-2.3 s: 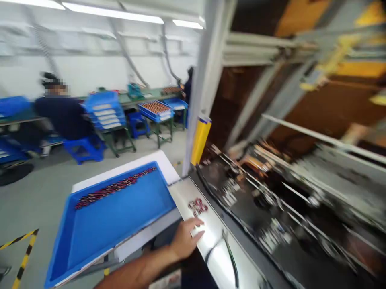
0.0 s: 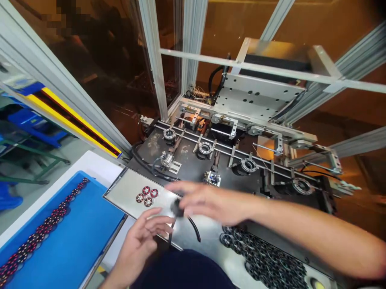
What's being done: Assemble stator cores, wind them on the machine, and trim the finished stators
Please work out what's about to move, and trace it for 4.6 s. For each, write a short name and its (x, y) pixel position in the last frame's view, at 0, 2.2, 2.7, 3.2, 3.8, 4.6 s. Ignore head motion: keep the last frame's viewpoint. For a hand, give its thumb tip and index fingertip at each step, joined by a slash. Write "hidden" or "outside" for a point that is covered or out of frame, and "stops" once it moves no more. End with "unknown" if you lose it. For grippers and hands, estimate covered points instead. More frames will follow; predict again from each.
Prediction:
black stator core: (177, 209) hidden outside outside (258, 168) (255, 167)

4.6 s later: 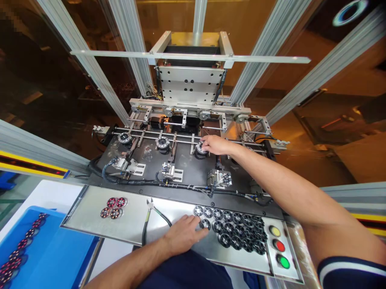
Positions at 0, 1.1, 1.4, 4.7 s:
black stator core: (205, 225) (152, 284) outside (242, 151)
left hand: (199, 239)/(205, 230) outside/(148, 272) outside/(145, 285) (128, 242)/(130, 232)
right hand: (199, 149)/(200, 149) outside/(150, 285) outside (231, 158)/(227, 150)

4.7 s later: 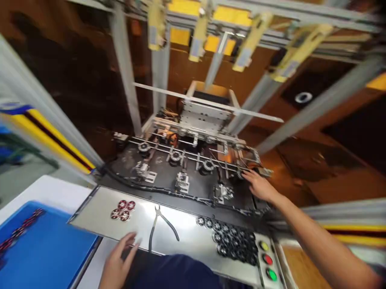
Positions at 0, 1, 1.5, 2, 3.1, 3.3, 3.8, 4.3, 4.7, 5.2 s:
left hand: (139, 243)/(138, 235) (139, 237)/(137, 230) (138, 152)/(141, 144) (143, 150)/(144, 137) (153, 228)/(150, 233) (154, 228)/(149, 234) outside outside outside (205, 277)/(192, 278)
right hand: (235, 178)/(232, 170) (194, 163)/(180, 157) (188, 158)/(176, 154) unknown

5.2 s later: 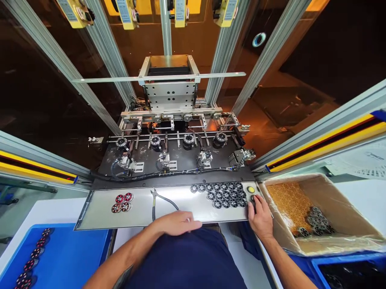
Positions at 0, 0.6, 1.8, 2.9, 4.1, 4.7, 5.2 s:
left hand: (198, 225)/(190, 231) (158, 207)/(155, 204) (154, 206)/(152, 207) stops
right hand: (249, 204)/(250, 196) (249, 205)/(252, 197) (249, 205)/(252, 197) (249, 204)/(252, 196) (250, 204)/(253, 197) (249, 212)/(252, 200) (251, 212)/(254, 200)

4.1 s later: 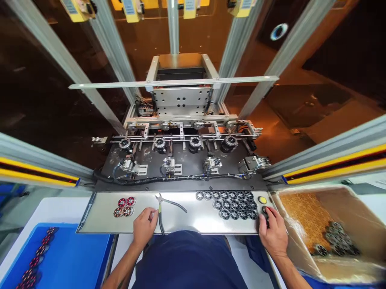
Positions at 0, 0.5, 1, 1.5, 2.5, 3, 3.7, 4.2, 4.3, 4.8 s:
left hand: (157, 212)/(155, 214) (157, 213)/(155, 213) (158, 213)/(155, 214) (157, 212)/(155, 215) (157, 212)/(155, 215) (104, 226)/(108, 229) (116, 155)/(118, 148) (127, 155)/(128, 146) (126, 155)/(128, 146) (118, 152)/(117, 141)
right hand: (261, 216)/(264, 208) (260, 226)/(264, 211) (263, 226)/(266, 211) (263, 224)/(267, 211) (265, 223)/(266, 211) (225, 180)/(226, 162) (128, 150)/(129, 148) (130, 138)/(134, 138) (129, 138)/(133, 139) (144, 140)/(146, 140)

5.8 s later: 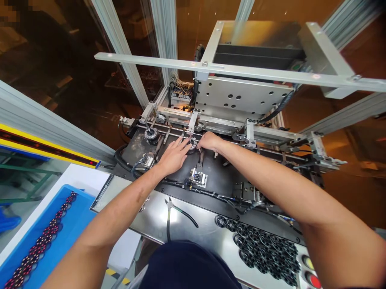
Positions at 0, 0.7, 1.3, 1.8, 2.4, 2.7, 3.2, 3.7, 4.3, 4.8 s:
left hand: (184, 156)/(191, 146) (181, 160)/(191, 146) (234, 172)/(239, 159) (234, 173)/(240, 158) (231, 177)/(240, 160) (275, 180)/(279, 167) (274, 185)/(298, 173) stops
right hand: (193, 142)/(196, 143) (194, 145)/(198, 143) (243, 164)/(241, 162) (238, 147)/(241, 147) (242, 152)/(244, 152) (319, 178)/(320, 177) (299, 167)/(300, 169) unknown

